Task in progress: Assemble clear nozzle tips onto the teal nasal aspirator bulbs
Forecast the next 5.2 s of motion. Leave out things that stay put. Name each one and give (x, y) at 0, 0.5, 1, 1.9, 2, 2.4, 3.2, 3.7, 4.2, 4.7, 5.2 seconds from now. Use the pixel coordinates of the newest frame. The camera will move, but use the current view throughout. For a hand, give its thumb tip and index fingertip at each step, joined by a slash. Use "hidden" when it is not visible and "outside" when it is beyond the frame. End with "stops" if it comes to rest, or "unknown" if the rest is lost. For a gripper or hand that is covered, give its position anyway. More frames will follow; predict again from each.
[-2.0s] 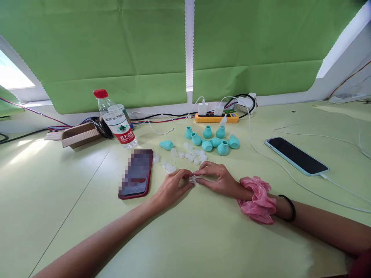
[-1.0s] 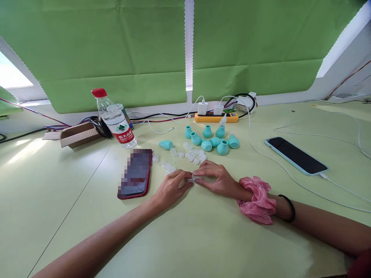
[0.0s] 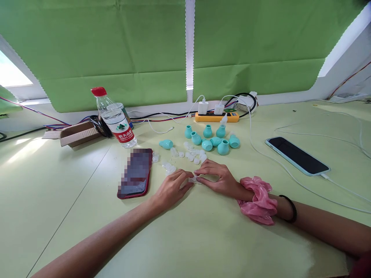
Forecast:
right hand: (199, 180)/(195, 179) (199, 182)/(195, 184) (201, 186)/(196, 185) (200, 187)/(195, 181) (199, 188)/(193, 182) (197, 188)/(192, 186) (198, 179)/(195, 176) (198, 179)/(194, 174) (199, 179)/(195, 176) stops

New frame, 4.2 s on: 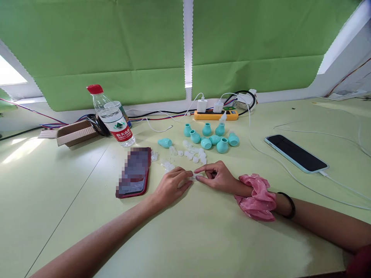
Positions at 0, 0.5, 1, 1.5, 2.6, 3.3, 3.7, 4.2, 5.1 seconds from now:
teal aspirator bulb: (222, 146) (222, 146) (222, 146) (222, 146) (224, 143) (208, 175) (207, 176) stops
left hand: (191, 181)/(194, 176) (191, 181)/(195, 177) (191, 181)/(197, 178) (191, 182)/(197, 177) (191, 183)/(194, 178) (192, 178)/(193, 170) (195, 180)/(197, 173) (197, 181)/(202, 174) (179, 168)/(185, 156)
right hand: (198, 177)/(194, 175) (198, 177)/(196, 176) (199, 177)/(195, 176) (200, 177)/(194, 175) (217, 146)/(221, 139) (205, 174)/(201, 174) (205, 178)/(202, 178) (199, 187)/(199, 183) (196, 185)/(196, 178)

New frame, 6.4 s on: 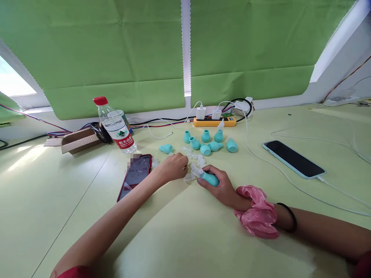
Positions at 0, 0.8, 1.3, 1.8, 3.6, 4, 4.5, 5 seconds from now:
teal aspirator bulb: (211, 179) (212, 177) (212, 182) (214, 181) (176, 143) stops
clear nozzle base: (198, 172) (201, 169) (200, 176) (203, 174) (173, 136) stops
translucent white nozzle tip: hidden (193, 163) (192, 171) (195, 169) (172, 131) stops
clear nozzle base: (190, 178) (190, 178) (190, 178) (190, 178) (190, 178) (200, 175) (197, 176) (199, 179)
left hand: (184, 168)/(184, 169) (196, 173)/(195, 165) (195, 181)/(203, 170) (200, 179)/(208, 171) (174, 134)/(172, 130) (178, 164)/(179, 162) (171, 168)/(173, 168) (188, 176)/(192, 173)
right hand: (198, 180)/(201, 177) (200, 177)/(202, 176) (200, 182)/(203, 181) (202, 180)/(205, 181) (196, 189)/(188, 180) (202, 178)/(200, 174) (198, 179)/(195, 172) (198, 182)/(193, 175)

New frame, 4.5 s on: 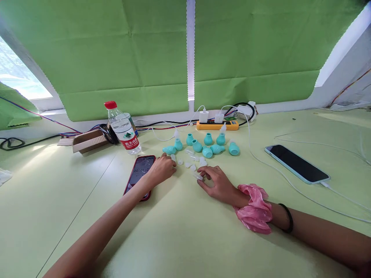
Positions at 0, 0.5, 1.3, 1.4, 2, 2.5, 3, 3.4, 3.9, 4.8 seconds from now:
clear nozzle base: (198, 176) (201, 180) (201, 194) (199, 195) (199, 177) (199, 176) (199, 175) (201, 172) (199, 175) (197, 178)
left hand: (174, 168)/(176, 169) (190, 177)/(194, 174) (190, 178)/(194, 176) (190, 177)/(193, 176) (195, 179)/(196, 176) (195, 177)/(196, 173) (194, 177)/(197, 171) (194, 181)/(199, 165) (192, 173)/(195, 164) (195, 173)/(201, 175)
right hand: (199, 180)/(197, 173) (200, 183)/(195, 176) (205, 187)/(196, 177) (204, 202)/(194, 183) (201, 185)/(200, 172) (200, 182)/(202, 175) (199, 181)/(203, 174) (203, 175)/(205, 172) (201, 182)/(202, 170) (206, 164)/(201, 155)

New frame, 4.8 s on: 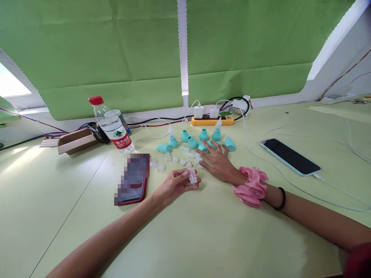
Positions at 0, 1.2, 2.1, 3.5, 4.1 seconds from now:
teal aspirator bulb: (202, 147) (202, 181) (205, 181) (210, 175) (210, 175)
clear nozzle base: (193, 177) (186, 175) (191, 184) (196, 170) (197, 169)
left hand: (191, 172)/(196, 173) (187, 181)/(184, 173) (192, 189)/(197, 183) (185, 170)/(189, 168) (186, 167)/(187, 160)
right hand: (202, 161)/(197, 152) (208, 185)/(196, 179) (196, 190)/(195, 182) (199, 176)/(201, 175) (198, 176)/(198, 172)

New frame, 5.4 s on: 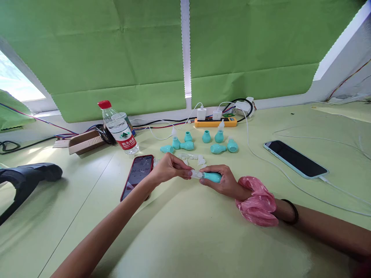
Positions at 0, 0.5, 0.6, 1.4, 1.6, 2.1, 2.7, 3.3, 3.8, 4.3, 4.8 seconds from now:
teal aspirator bulb: (213, 178) (213, 153) (209, 145) (205, 139) stops
clear nozzle base: (199, 175) (203, 149) (202, 138) stops
translucent white nozzle tip: (193, 173) (196, 145) (197, 133) (204, 133) stops
clear nozzle base: hidden hidden hidden (184, 171) (187, 180) (184, 188) (183, 187) (183, 183) stops
left hand: (195, 175)/(194, 171) (178, 153)/(179, 145) (170, 159)/(171, 152) (186, 176)/(188, 174) (190, 183)/(192, 180) (187, 189)/(190, 185) (186, 189)/(187, 185) (184, 186)/(184, 180) (186, 186)/(186, 182) (185, 185)/(185, 182) (184, 186)/(183, 183)
right hand: (199, 183)/(198, 176) (201, 155)/(201, 151) (200, 144)/(202, 141) (195, 163)/(192, 158) (193, 174)/(185, 169) (189, 169)/(188, 168) (176, 170)/(171, 165) (183, 172)/(182, 173) (187, 180)/(187, 180) (187, 183)/(185, 185) (187, 182)/(184, 183)

